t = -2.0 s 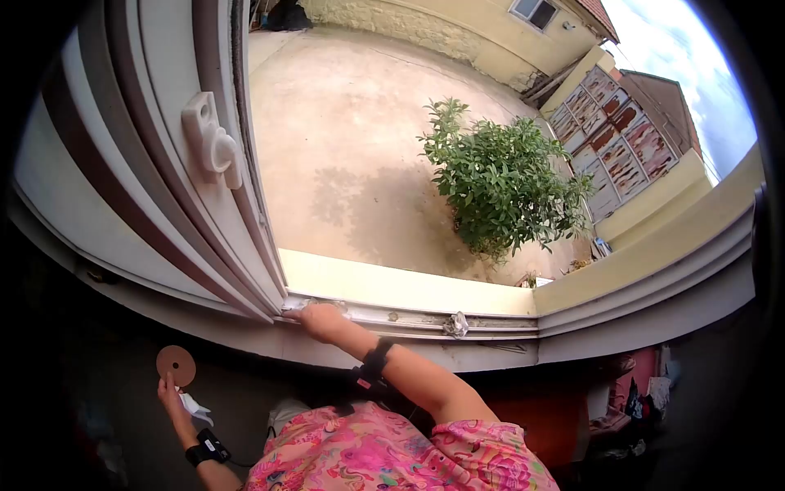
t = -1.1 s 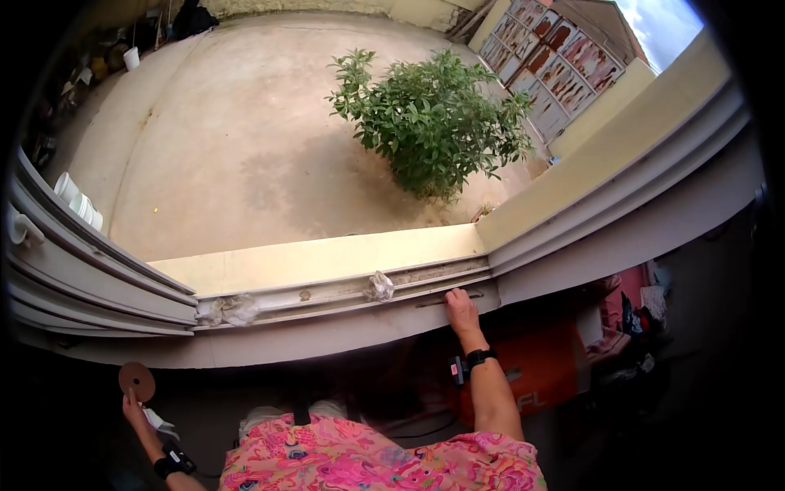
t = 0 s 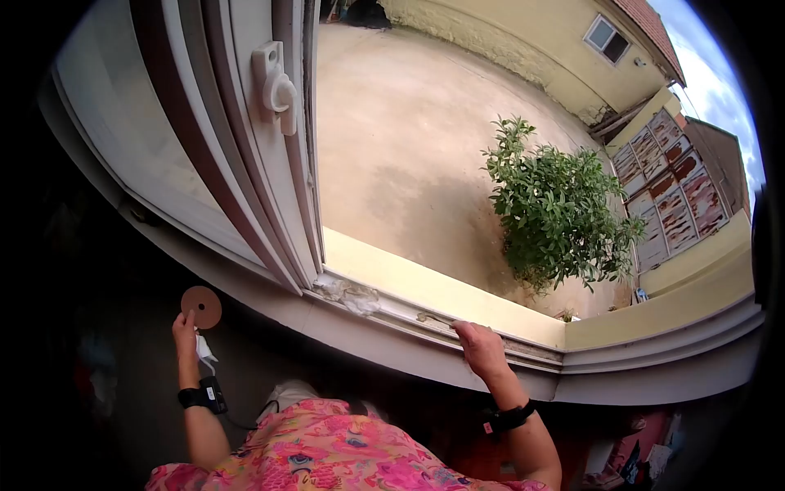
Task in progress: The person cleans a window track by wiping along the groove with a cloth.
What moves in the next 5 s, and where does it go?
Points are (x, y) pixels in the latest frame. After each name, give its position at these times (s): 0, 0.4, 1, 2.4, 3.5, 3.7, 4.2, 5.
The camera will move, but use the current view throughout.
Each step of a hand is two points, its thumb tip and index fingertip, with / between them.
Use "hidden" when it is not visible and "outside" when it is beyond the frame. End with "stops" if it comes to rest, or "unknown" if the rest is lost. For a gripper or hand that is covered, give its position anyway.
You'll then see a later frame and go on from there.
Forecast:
soiled white wiping cloth: (350, 295) (350, 295) (330, 272) (349, 278) (347, 281) (339, 275) stops
thin metal tool: (451, 325) (322, 278) hidden hidden hidden hidden hidden hidden
left hand: (190, 309)/(195, 313) (188, 315)/(193, 317) (182, 320)/(186, 321) (181, 321)/(185, 326) (182, 316)/(187, 320) stops
right hand: (459, 333)/(455, 326) (359, 292)/(360, 288) (339, 282)/(339, 280) (346, 291)/(345, 289) (348, 291)/(350, 290) (336, 287)/(339, 288) (343, 289)/(347, 288) (338, 286)/(340, 287)

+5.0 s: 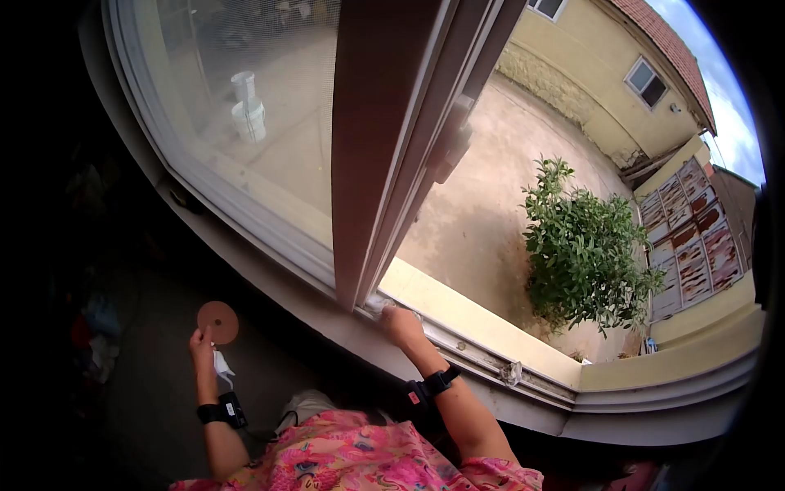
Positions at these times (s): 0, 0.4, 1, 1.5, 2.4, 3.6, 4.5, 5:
soiled white wiping cloth: (386, 307) (385, 306) (394, 313) (398, 315) (400, 317) (422, 333) (390, 308) (392, 307)
right hand: (386, 318)/(387, 319) (386, 317)/(386, 316) (402, 324)/(403, 324) (407, 324)/(408, 326) (408, 326)/(407, 326) (440, 334)/(438, 332) (403, 324)/(403, 325) (391, 321)/(392, 320)

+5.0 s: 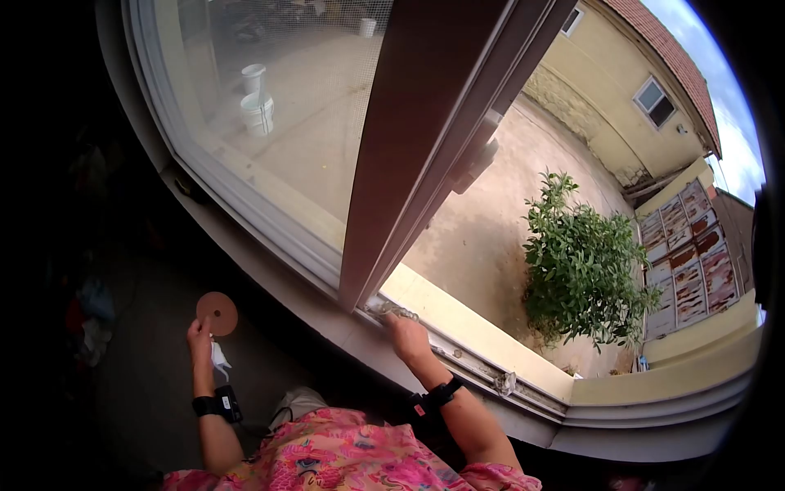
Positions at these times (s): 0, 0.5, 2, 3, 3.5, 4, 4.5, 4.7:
soiled white wiping cloth: (394, 312) (405, 322) (409, 327) (404, 322) (396, 318) (418, 328) (398, 315) (416, 328)
right hand: (392, 325)/(394, 324) (401, 330)/(402, 330) (413, 338)/(410, 337) (403, 334)/(405, 336) (397, 333)/(398, 333) (418, 340)/(418, 341) (386, 325)/(386, 326) (416, 338)/(415, 339)

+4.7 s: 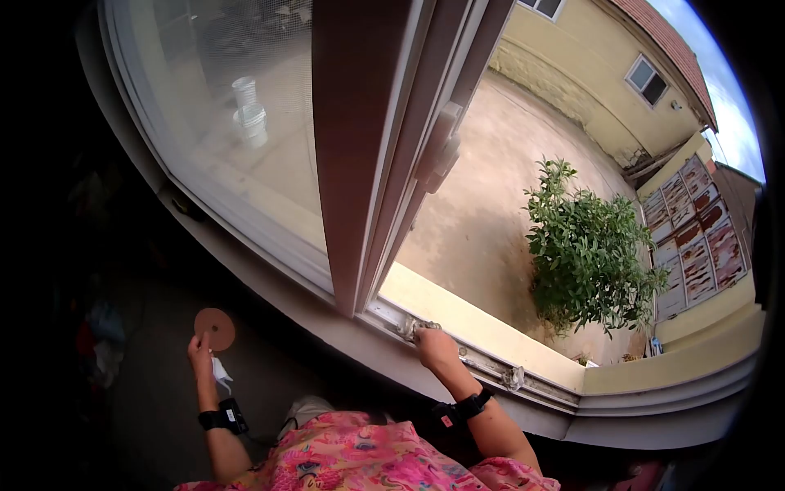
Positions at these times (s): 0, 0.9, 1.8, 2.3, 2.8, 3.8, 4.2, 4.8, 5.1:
brown disc with white tissue: (215, 329) (217, 326) (217, 327) (216, 327) (228, 315) (254, 317) (247, 311) (227, 313) (228, 314)
soiled white wiping cloth: (417, 328) (399, 317) (418, 326) (424, 328) (423, 333) (420, 337) (400, 324) (413, 341) (428, 343)
left hand: (205, 332)/(209, 334) (206, 330)/(210, 333) (209, 330)/(212, 331) (208, 329)/(211, 330) (217, 319)/(221, 320) (243, 317)/(246, 317) (237, 313)/(240, 313) (217, 317)/(221, 318) (216, 317)/(221, 319)
right hand: (417, 338)/(417, 339) (389, 327)/(388, 327) (397, 331)/(398, 333) (412, 338)/(413, 340) (419, 346)/(421, 346) (420, 350)/(422, 351) (392, 337)/(392, 337) (421, 346)/(423, 346) (436, 358)/(439, 359)

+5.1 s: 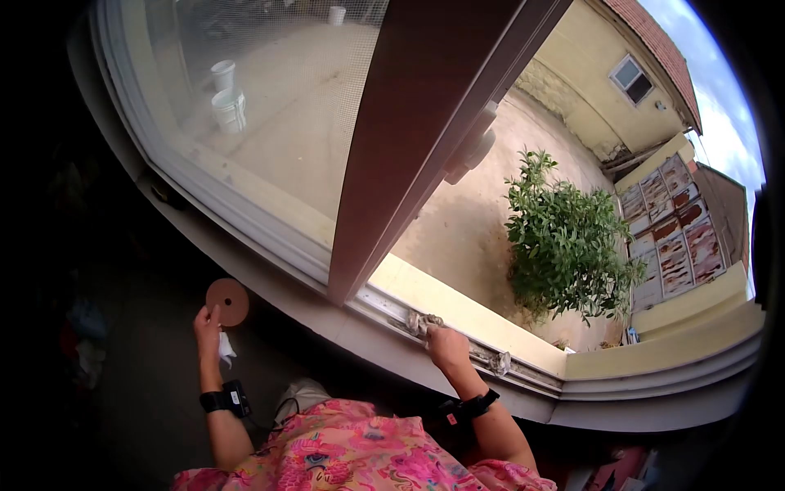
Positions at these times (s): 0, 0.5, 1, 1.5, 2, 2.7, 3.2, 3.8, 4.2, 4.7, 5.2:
soiled white wiping cloth: (421, 324) (424, 319) (423, 317) (417, 316) (386, 304) (384, 304) (415, 323) (414, 323) (422, 329) (466, 341) (390, 312)
thin metal tool: hidden hidden hidden hidden hidden hidden (456, 335) (440, 331) (444, 321) (491, 331) (421, 314)
right hand: (430, 338)/(432, 340) (385, 315)/(387, 316) (383, 311)/(382, 309) (417, 329)/(409, 324) (385, 314)/(373, 309) (383, 320)/(372, 313) (458, 339)/(452, 334) (426, 340)/(433, 330) (437, 333)/(439, 330) (473, 333)/(473, 333) (417, 318)/(414, 313)

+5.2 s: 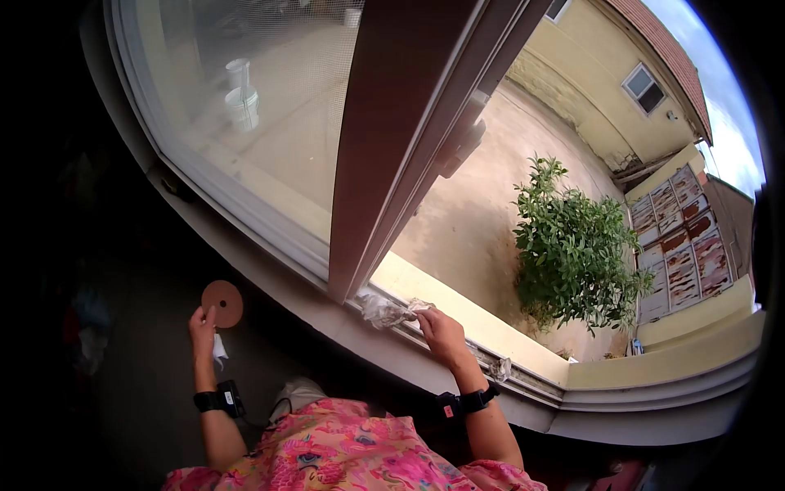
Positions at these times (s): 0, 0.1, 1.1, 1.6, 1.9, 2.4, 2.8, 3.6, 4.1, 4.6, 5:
soiled white wiping cloth: (391, 312) (392, 312) (411, 316) (382, 302) (399, 310) (398, 310) (385, 304) (385, 298) (403, 307) (420, 322) (408, 314)
thin metal tool: (422, 315) (422, 321) hidden hidden (447, 329) (417, 324) hidden hidden hidden hidden hidden
right hand: (418, 320)/(416, 314) (423, 326)/(420, 321) (427, 338)/(425, 337) (393, 322)/(393, 322) (421, 327)/(420, 327) (421, 324)/(420, 325) (397, 323)/(394, 323) (383, 318)/(383, 317) (405, 328)/(405, 328) (436, 341)/(434, 342) (415, 336)/(416, 336)

